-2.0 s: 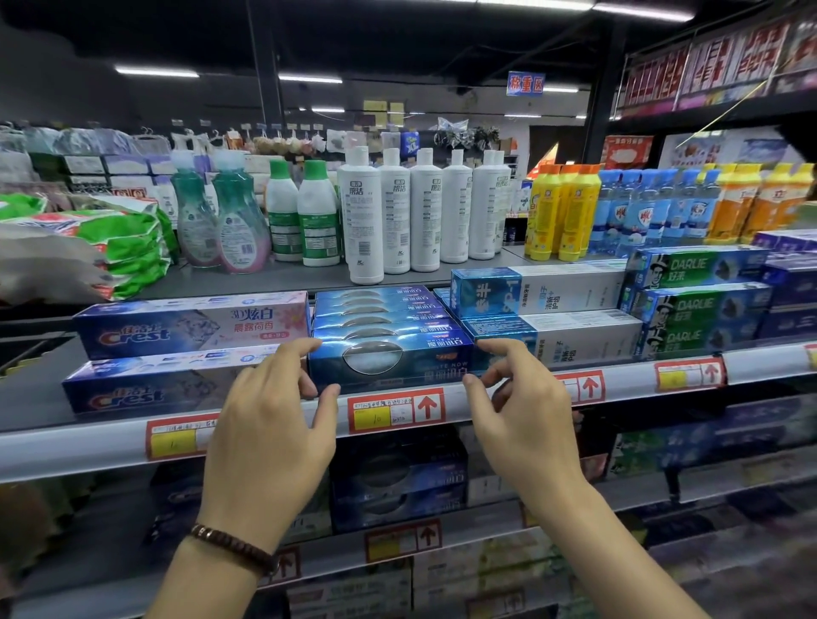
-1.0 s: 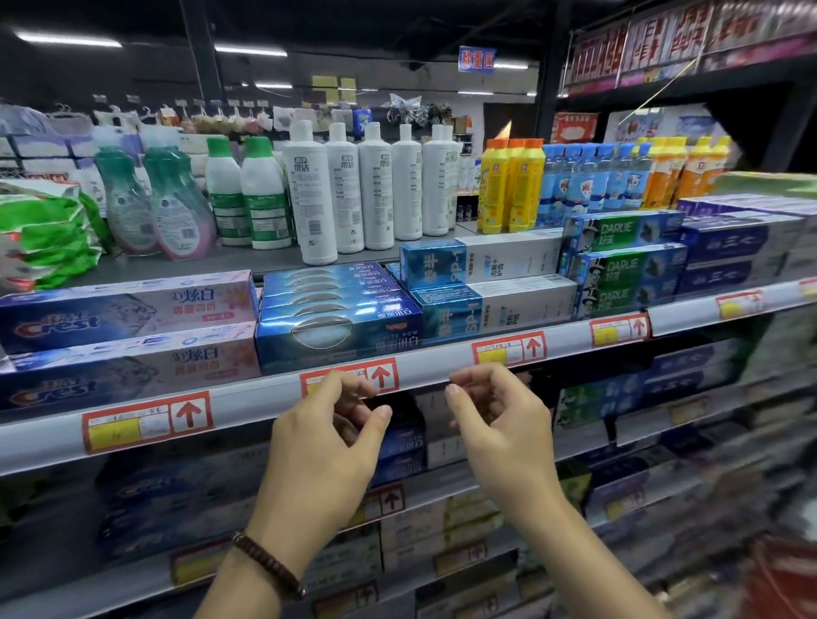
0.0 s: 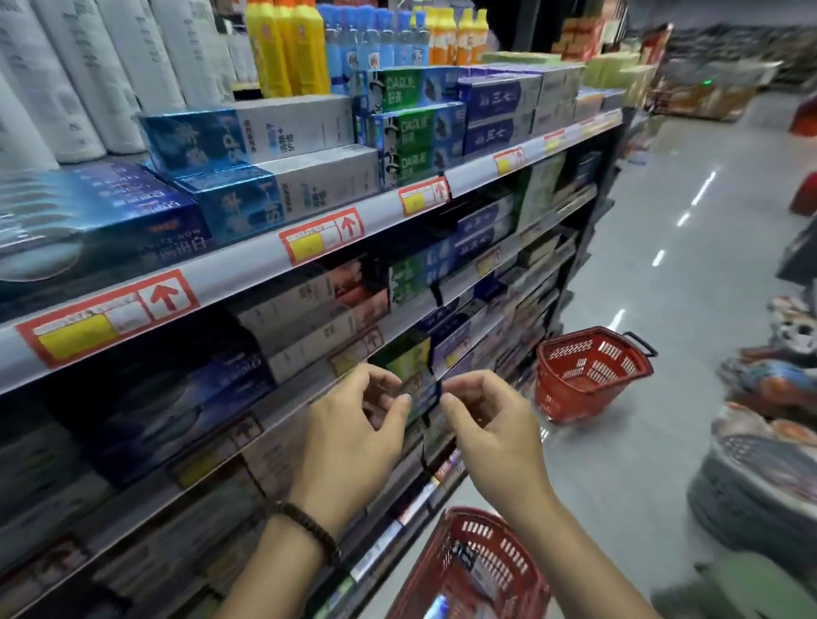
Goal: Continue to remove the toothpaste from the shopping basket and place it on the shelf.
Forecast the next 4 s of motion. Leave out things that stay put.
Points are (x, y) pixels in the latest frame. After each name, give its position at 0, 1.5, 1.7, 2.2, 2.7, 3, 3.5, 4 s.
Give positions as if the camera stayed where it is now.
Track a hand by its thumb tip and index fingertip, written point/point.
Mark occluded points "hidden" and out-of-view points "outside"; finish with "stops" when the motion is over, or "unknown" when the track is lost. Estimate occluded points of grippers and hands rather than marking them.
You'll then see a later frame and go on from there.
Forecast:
left hand: (406, 396)/(399, 393) (476, 573)/(474, 561) (476, 581)/(474, 570) outside/(462, 613) outside outside outside outside
right hand: (444, 395)/(443, 392) (522, 568)/(523, 562) (514, 581)/(515, 574) (502, 598)/(502, 592) (501, 613)/(500, 607) outside/(500, 616) outside (499, 616)/(499, 612)

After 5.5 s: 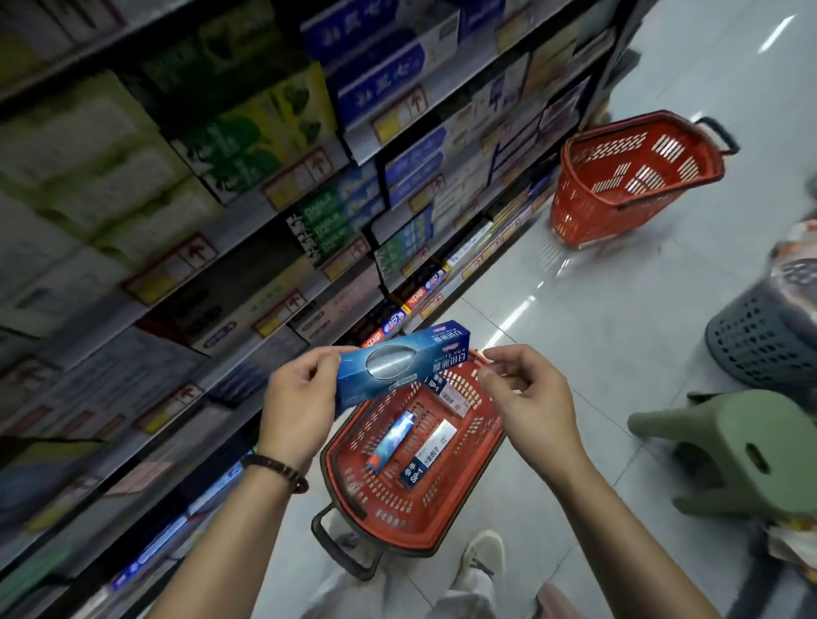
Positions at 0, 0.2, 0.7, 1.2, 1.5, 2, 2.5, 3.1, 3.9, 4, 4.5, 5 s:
blue toothpaste box with silver oval: (402, 362) (395, 342) (309, 283) hidden hidden hidden hidden hidden hidden hidden hidden hidden
left hand: (332, 358)/(360, 358) (303, 331)/(340, 334) (179, 265)/(245, 272) outside unknown
right hand: (487, 368)/(485, 358) (486, 336)/(492, 315) (469, 282)/(464, 236) (320, 80)/(311, 46) unknown

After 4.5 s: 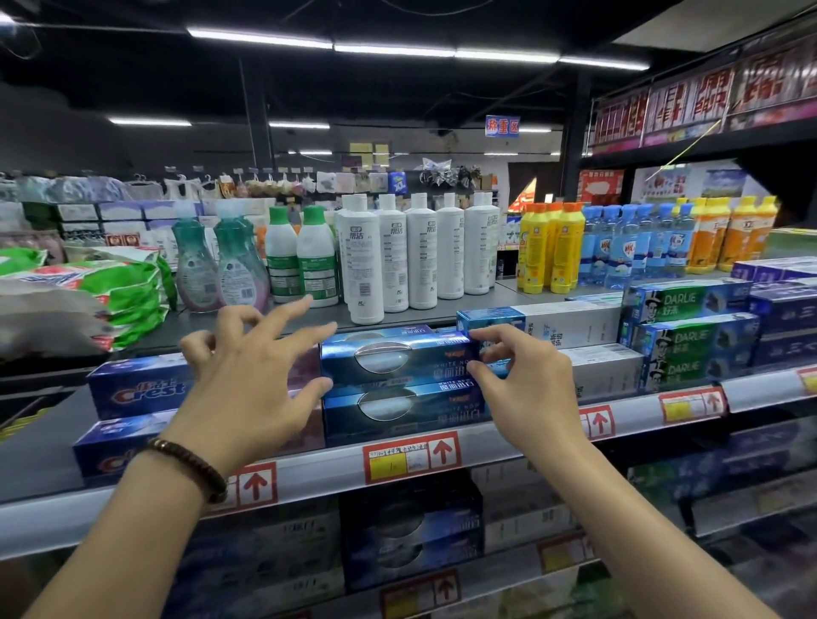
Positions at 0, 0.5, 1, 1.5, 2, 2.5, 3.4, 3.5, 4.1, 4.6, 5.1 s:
blue toothpaste box with silver oval: (398, 356) (398, 356) (397, 355) (393, 352) (389, 348) (386, 344) (388, 343) (388, 343) (395, 344) stops
left hand: (334, 378)/(336, 323) (340, 378)/(328, 332) (342, 379)/(328, 334) (349, 363)/(340, 326) (346, 353)/(342, 324) (347, 355)/(342, 317) (337, 349)/(340, 317) (337, 348)/(341, 317) (357, 334)/(348, 302) (412, 375)/(407, 357) (524, 490)/(512, 474)
right hand: (470, 360)/(472, 331) (471, 357)/(472, 328) (474, 353)/(472, 327) (462, 344)/(462, 317) (461, 338)/(458, 324) (463, 339)/(455, 328) (459, 335)/(453, 326) (459, 336)/(453, 327) (469, 324)/(468, 312) (495, 368)/(492, 373) (586, 465)/(582, 468)

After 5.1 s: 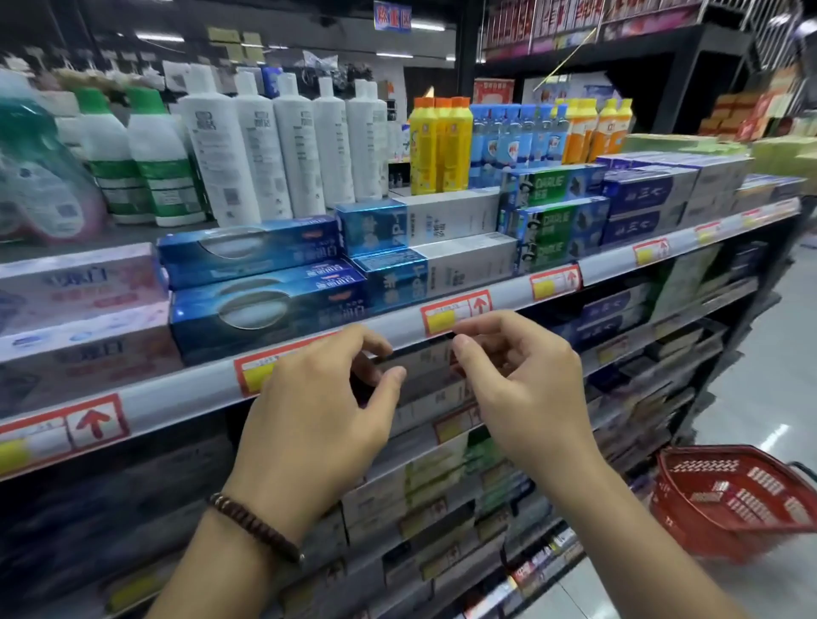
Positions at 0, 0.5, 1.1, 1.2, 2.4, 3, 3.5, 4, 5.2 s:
left hand: (403, 367)/(392, 356) (542, 495)/(540, 489) outside outside outside outside outside outside outside
right hand: (461, 336)/(457, 339) (610, 481)/(606, 478) outside outside outside outside outside outside outside

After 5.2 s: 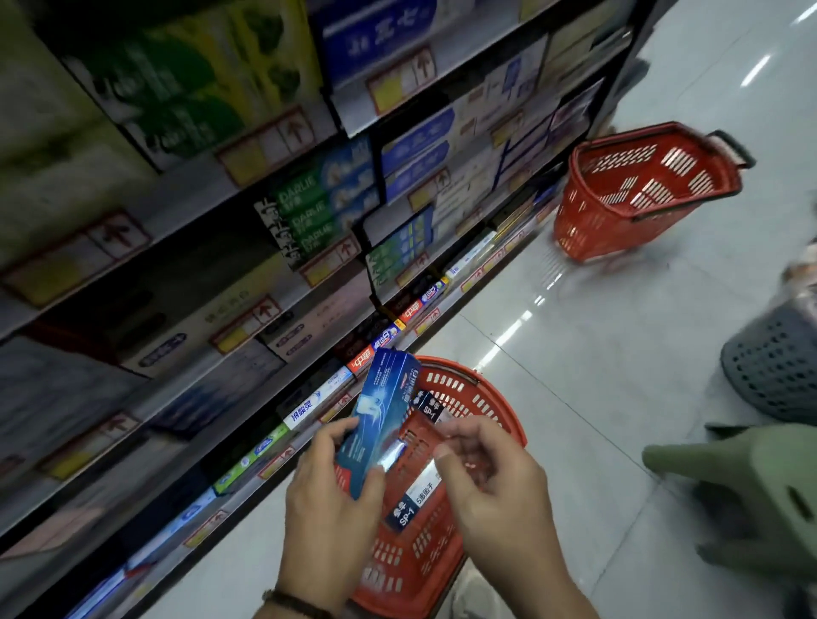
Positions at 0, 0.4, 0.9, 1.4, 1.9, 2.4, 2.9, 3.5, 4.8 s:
blue toothpaste box with silver oval: (377, 419) (313, 379) hidden hidden hidden hidden hidden hidden hidden
left hand: (381, 467)/(365, 427) (322, 462)/(289, 392) unknown
right hand: (438, 449)/(438, 435) (427, 413)/(424, 388) unknown

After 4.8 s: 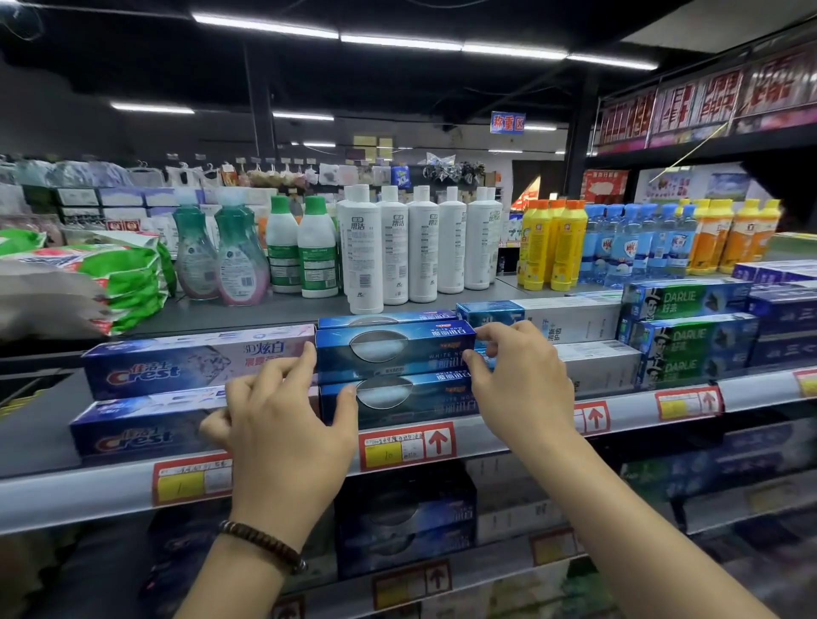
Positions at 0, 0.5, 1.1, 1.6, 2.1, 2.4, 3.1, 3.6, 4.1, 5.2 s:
left hand: (349, 384)/(314, 348) (357, 386)/(320, 340) (358, 384)/(321, 343) (365, 386)/(322, 345) (361, 389)/(320, 347) (370, 409)/(338, 361) (482, 497)/(472, 471) (638, 600)/(620, 568) outside outside
right hand: (471, 343)/(479, 325) (472, 345)/(483, 327) (468, 342)/(480, 327) (462, 337)/(476, 336) (464, 341)/(476, 340) (490, 350)/(493, 356) (551, 463)/(551, 472) (719, 596)/(715, 608) outside outside

